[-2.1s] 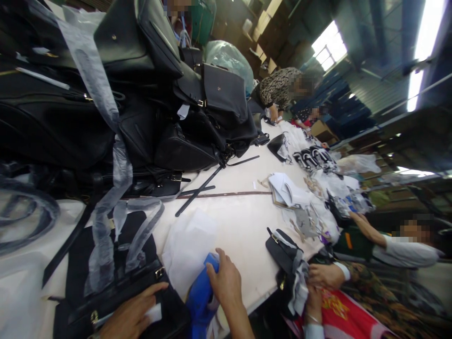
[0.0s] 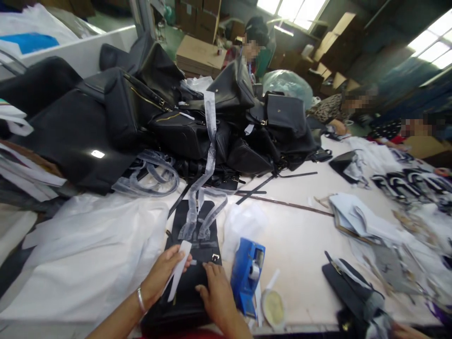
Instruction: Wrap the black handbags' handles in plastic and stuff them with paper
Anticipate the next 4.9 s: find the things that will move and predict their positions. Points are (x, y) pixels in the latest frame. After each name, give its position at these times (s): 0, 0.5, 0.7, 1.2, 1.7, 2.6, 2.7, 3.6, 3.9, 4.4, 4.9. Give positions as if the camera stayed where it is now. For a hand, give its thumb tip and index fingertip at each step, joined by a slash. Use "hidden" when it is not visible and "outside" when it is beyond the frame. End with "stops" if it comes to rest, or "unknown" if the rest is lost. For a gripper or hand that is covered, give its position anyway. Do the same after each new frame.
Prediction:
folded white paper wrap: (180, 266) (178, 289) (178, 288) (174, 281) (175, 281) (178, 278) (178, 277) (190, 268) (191, 280) (192, 285) (191, 285)
left hand: (195, 251)/(198, 252) (197, 273)/(200, 268) (197, 274)/(200, 267) (190, 265)/(193, 259) (188, 268)/(196, 263) (197, 264)/(202, 256) (197, 264)/(201, 255) (207, 275)/(207, 267) (211, 279)/(208, 277) stops
right hand: (211, 288)/(209, 265) (199, 280)/(195, 270) (193, 288)/(192, 272) (186, 281)/(190, 272) (187, 277)/(190, 273) (200, 258)/(197, 255) (199, 260)/(197, 258) (205, 260)/(206, 263) (209, 270)/(207, 268) (267, 305)/(262, 309) (271, 327)/(266, 337)

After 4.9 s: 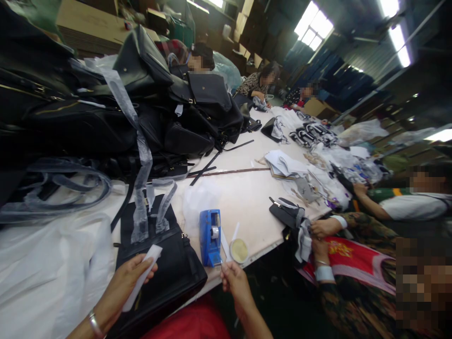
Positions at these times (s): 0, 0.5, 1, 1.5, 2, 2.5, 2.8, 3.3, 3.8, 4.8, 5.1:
folded white paper wrap: (145, 271) (143, 272) (141, 272) (144, 263) (147, 261) (135, 276) (125, 279) (131, 269) (126, 279) (123, 269) (125, 263)
left hand: (164, 255)/(165, 258) (162, 254)/(165, 260) (160, 254)/(162, 262) (161, 256)/(164, 262) (164, 255)/(166, 263) (154, 255)/(161, 261) (144, 255)/(151, 257) (152, 251)/(157, 260) (127, 266)/(147, 275) (131, 269)/(142, 263) (140, 262)/(148, 261)
right hand: (231, 263)/(231, 273) (227, 265)/(230, 273) (203, 267)/(201, 272) (167, 256)/(159, 261) (171, 252)/(165, 258) (169, 251)/(166, 243) (157, 248)/(155, 244) (150, 245)/(152, 251) (152, 242)/(153, 247) (139, 272)/(141, 261) (136, 285)/(143, 258)

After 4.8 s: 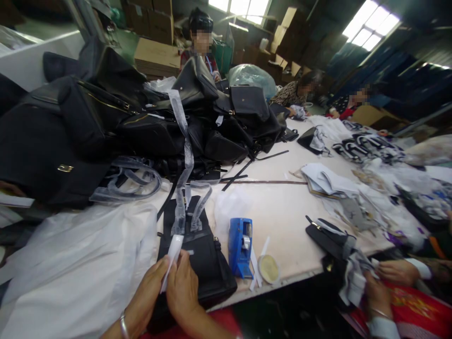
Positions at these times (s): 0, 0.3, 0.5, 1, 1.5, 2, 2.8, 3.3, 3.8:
folded white paper wrap: (172, 256) (174, 251) (173, 256) (176, 257) (180, 256) (185, 259) (183, 259) (177, 259) (177, 263)
left hand: (180, 258)/(186, 255) (187, 254)/(191, 255) (188, 253)/(189, 258) (188, 256)/(188, 267) (194, 262)/(191, 270) (197, 261)/(194, 271) (195, 258)/(195, 267) (188, 254)/(191, 262) (188, 257)/(191, 264)
right hand: (184, 263)/(184, 253) (179, 274)/(185, 250) (178, 279)/(185, 249) (191, 252)/(186, 258) (241, 257)/(237, 260) (262, 266)/(260, 273) (261, 282)/(262, 293) (256, 281)/(261, 292) (258, 286)/(258, 290)

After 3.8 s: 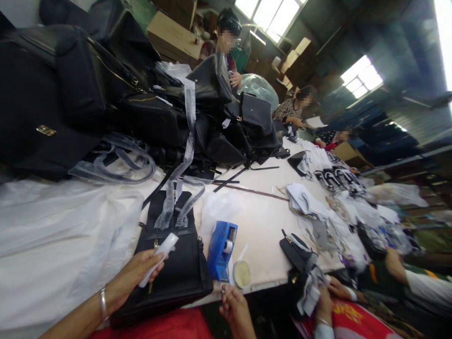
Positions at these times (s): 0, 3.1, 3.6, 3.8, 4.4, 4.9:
white paper sheet: hidden (229, 203) (229, 198) (227, 195) (260, 191) (182, 226)
right hand: (234, 287)/(232, 291) (256, 201)/(254, 200) (241, 201)/(244, 197) (242, 198)/(243, 199) (269, 193)/(265, 194) (212, 221)/(209, 222)

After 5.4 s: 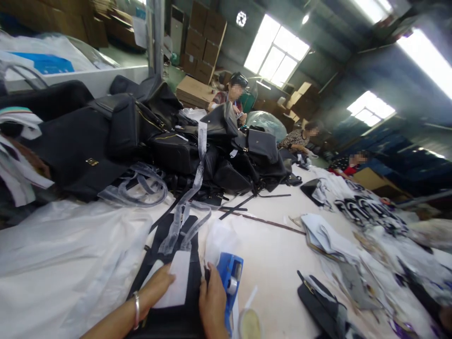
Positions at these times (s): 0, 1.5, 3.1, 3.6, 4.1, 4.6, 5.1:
white paper sheet: (176, 280) (214, 272) (216, 269) (212, 266) (208, 267) (205, 267) (202, 270)
left hand: (186, 278)/(194, 268) (229, 268)/(229, 268) (229, 269)/(229, 266) (228, 270)/(227, 263) (223, 264)/(224, 264) (220, 265)/(223, 262) (217, 263)/(218, 270)
right hand: (212, 279)/(214, 263) (224, 267)/(228, 255) unknown

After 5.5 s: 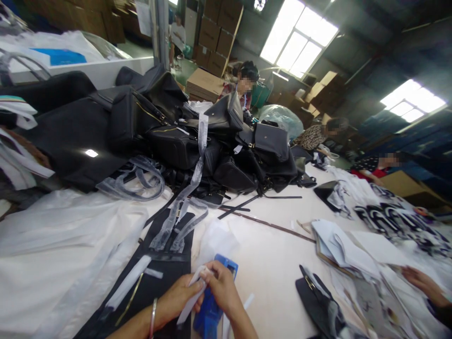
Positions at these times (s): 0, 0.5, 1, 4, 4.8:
white paper sheet: (194, 292) (201, 281) (207, 281) (202, 281) (192, 289)
left hand: (214, 279)/(213, 297) (215, 277)/(216, 276) (212, 291)/(220, 282) (217, 272)/(211, 270) (210, 276)/(205, 269)
right hand: (213, 269)/(210, 273) (217, 271)/(216, 273) (221, 272)/(223, 274) (252, 250)/(253, 246) (230, 324)/(225, 330)

